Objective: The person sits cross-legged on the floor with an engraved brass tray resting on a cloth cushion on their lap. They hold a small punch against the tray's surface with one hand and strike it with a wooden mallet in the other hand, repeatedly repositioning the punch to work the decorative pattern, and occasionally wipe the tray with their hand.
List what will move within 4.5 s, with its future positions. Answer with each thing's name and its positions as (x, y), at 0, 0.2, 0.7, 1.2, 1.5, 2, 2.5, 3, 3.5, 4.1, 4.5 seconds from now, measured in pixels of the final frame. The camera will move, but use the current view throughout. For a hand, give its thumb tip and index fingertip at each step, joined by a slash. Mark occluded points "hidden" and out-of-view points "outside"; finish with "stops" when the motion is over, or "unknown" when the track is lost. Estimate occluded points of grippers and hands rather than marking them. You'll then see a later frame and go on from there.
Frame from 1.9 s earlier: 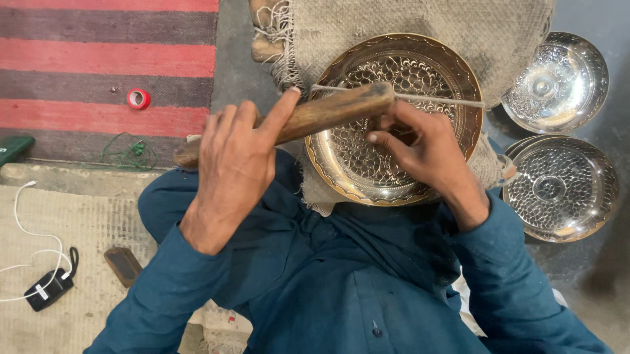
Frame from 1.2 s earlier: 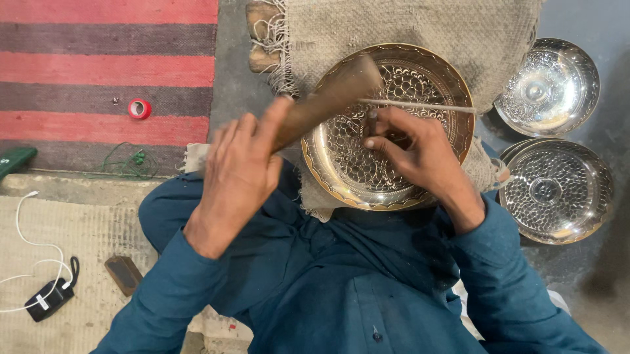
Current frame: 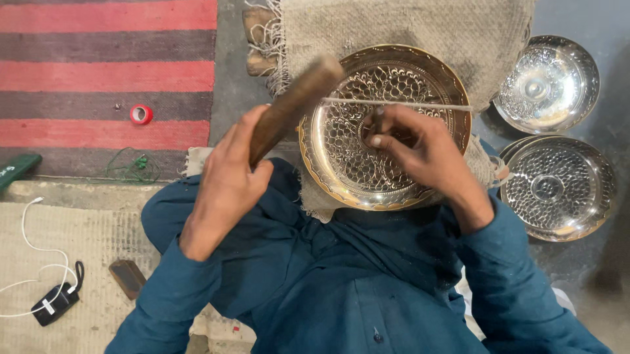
wooden mallet stick: (282, 118) (293, 133) (300, 136) (295, 113) (302, 119) (300, 128) (302, 120) (289, 130) (293, 104) (258, 205) (273, 197)
small metal punch: (377, 122) (377, 127) (376, 136) (376, 125) (375, 126) (375, 126) (374, 127) (373, 133) (373, 129) (381, 129) (350, 144)
left hand: (265, 159)/(266, 105) (278, 174)/(276, 121) (268, 153)/(292, 101) (267, 155)/(275, 98) (273, 159)/(284, 101) (269, 144)/(289, 97) (277, 149)/(283, 97) (271, 144)/(284, 97) (274, 141)/(281, 88) (278, 226)/(264, 205) (294, 229)/(273, 199)
right hand: (372, 143)/(372, 137) (376, 147)/(374, 128) (376, 151)/(375, 140) (372, 146)/(375, 126) (373, 146)/(380, 133) (375, 145)/(375, 125) (374, 146)/(373, 129) (371, 147)/(378, 136) (374, 147)/(375, 127) (388, 147)/(379, 132) (360, 157)/(342, 139)

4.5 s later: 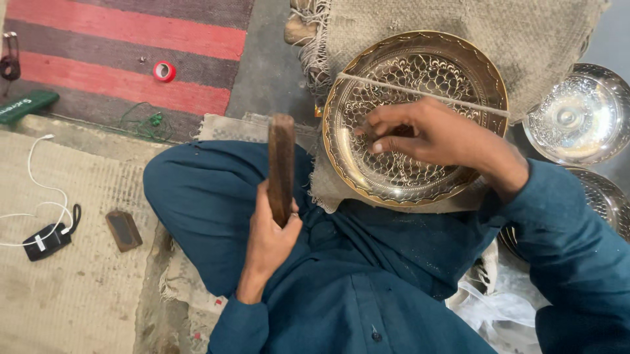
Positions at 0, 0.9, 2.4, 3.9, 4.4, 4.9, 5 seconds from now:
wooden mallet stick: (281, 177) (301, 150) (281, 132) (295, 118) (305, 139) (295, 104) (303, 137)
small metal punch: (369, 137) (366, 135) (364, 136) (393, 122) (384, 134) (383, 138) (382, 142)
left hand: (295, 213)/(280, 180) (286, 182)/(278, 129) (283, 169)/(282, 120) (273, 157)/(279, 102) (290, 175)/(296, 118) (287, 159)/(282, 98) (283, 158)/(294, 99)
right hand: (377, 151)/(361, 131) (375, 150)/(364, 136) (374, 149)/(360, 135) (392, 138)/(392, 131) (382, 154)/(382, 140) (382, 156)/(384, 145) (383, 156)/(383, 146)

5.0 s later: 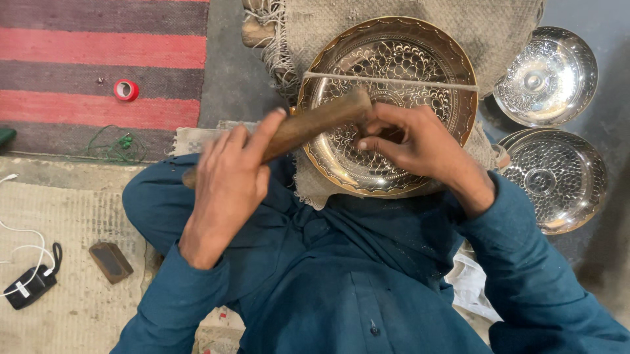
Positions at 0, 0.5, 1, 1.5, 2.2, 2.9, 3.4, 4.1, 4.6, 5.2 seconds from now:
wooden mallet stick: (281, 139) (281, 118) (274, 134) (277, 118) (269, 135) (281, 117) (274, 110) (286, 130) (293, 106) (293, 120)
small metal punch: (360, 132) (358, 127) (358, 131) (357, 127) (357, 127) (375, 129) (382, 130) (368, 133) stops
left hand: (264, 162)/(265, 102) (261, 159)/(267, 104) (261, 158)/(266, 107) (257, 158)/(269, 109) (251, 155)/(266, 106) (265, 128)/(295, 75) (262, 114)/(300, 71) (267, 176)/(269, 125) (265, 152)/(276, 83) (262, 146)/(279, 92)
right hand: (364, 146)/(363, 136) (362, 145)/(360, 133) (359, 144)/(359, 133) (359, 145)/(357, 131) (362, 145)/(353, 132) (369, 147)/(371, 126) (371, 145)/(376, 123) (364, 152)/(368, 130) stops

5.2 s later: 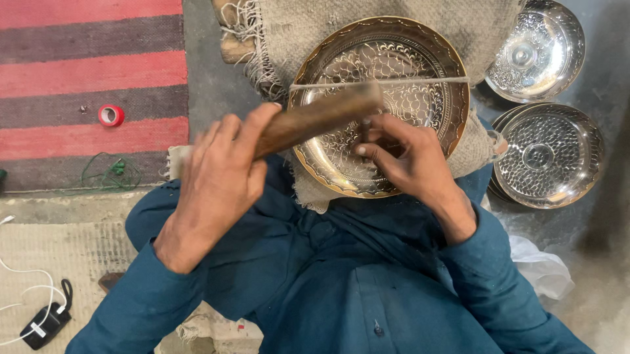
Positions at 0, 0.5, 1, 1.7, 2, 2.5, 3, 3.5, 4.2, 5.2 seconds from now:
wooden mallet stick: (285, 130) (267, 138) (280, 118) (257, 134) (272, 125) (298, 105) (274, 114) (296, 124) (280, 105) (271, 120)
left hand: (258, 159)/(269, 104) (253, 158)/(269, 104) (258, 161)/(265, 101) (244, 153)/(261, 96) (243, 155)/(259, 99) (260, 145)/(281, 80) (261, 113)/(300, 71) (258, 163)/(274, 109) (259, 121)/(303, 70) (257, 129)/(295, 78)

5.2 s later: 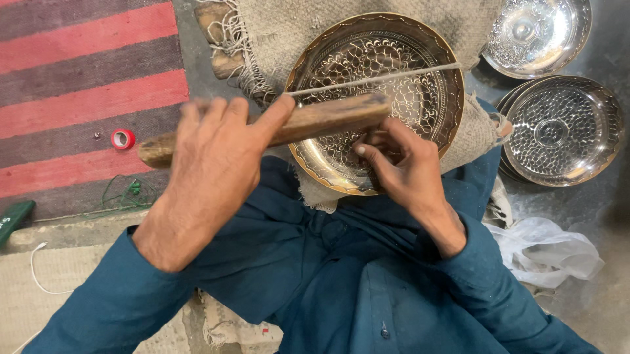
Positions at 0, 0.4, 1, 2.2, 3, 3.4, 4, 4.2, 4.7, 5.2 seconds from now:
wooden mallet stick: (266, 130) (261, 124) (269, 122) (259, 142) (314, 276) (314, 276) (314, 276) (314, 276) (314, 276) (303, 264)
small metal punch: (369, 137) (369, 135) (370, 133) (429, 121) (574, 350) (507, 72) (464, 60) (472, 68) (522, 106) (388, 119)
left hand: (257, 138)/(287, 84) (253, 139)/(275, 88) (253, 141)/(275, 87) (235, 189)/(232, 137) (306, 224)/(299, 218) (349, 179)/(333, 174) (287, 114)/(281, 102) (290, 121)/(286, 108) (294, 212)/(290, 215) (299, 275)/(293, 265)
right hand: (360, 149)/(366, 131) (360, 149)/(365, 126) (360, 150)/(361, 125) (416, 130)/(423, 111) outside/(535, 342) (510, 61)/(501, 42) (458, 72)/(453, 61) (459, 85)/(452, 61) (532, 111)/(529, 100) (394, 134)/(383, 106)

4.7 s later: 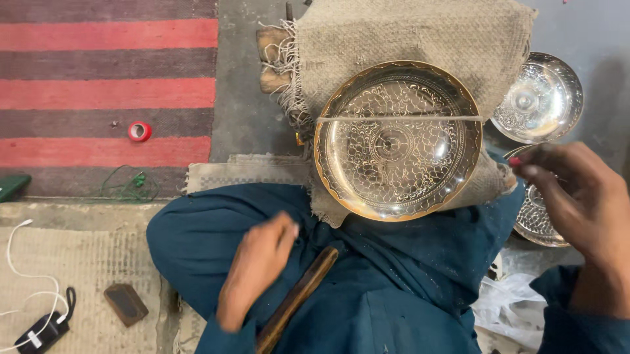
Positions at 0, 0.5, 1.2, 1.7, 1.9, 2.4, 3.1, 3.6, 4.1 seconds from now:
wooden mallet stick: (295, 299) (290, 287) (291, 212) (292, 173) (287, 178) (275, 176) (286, 138) (290, 155) (286, 158)
small metal punch: (522, 164) (402, 154) (363, 147) (361, 147) (361, 152) (367, 142) (365, 144) stops
left hand: (294, 230)/(289, 232) (284, 297)/(279, 286) (307, 246)/(292, 215) (293, 211)/(274, 151) (275, 203)/(280, 148) (271, 202)/(264, 148) (279, 187)/(266, 122) (271, 179)/(279, 126) (267, 170)/(283, 127)
right hand: (530, 170)/(528, 160) (406, 169)/(399, 143) (370, 165)/(369, 154) (367, 163)/(360, 148) (365, 163)/(354, 153) (367, 157)/(364, 147) (370, 162)/(361, 143) (367, 160)/(364, 150) (366, 160)/(366, 152)

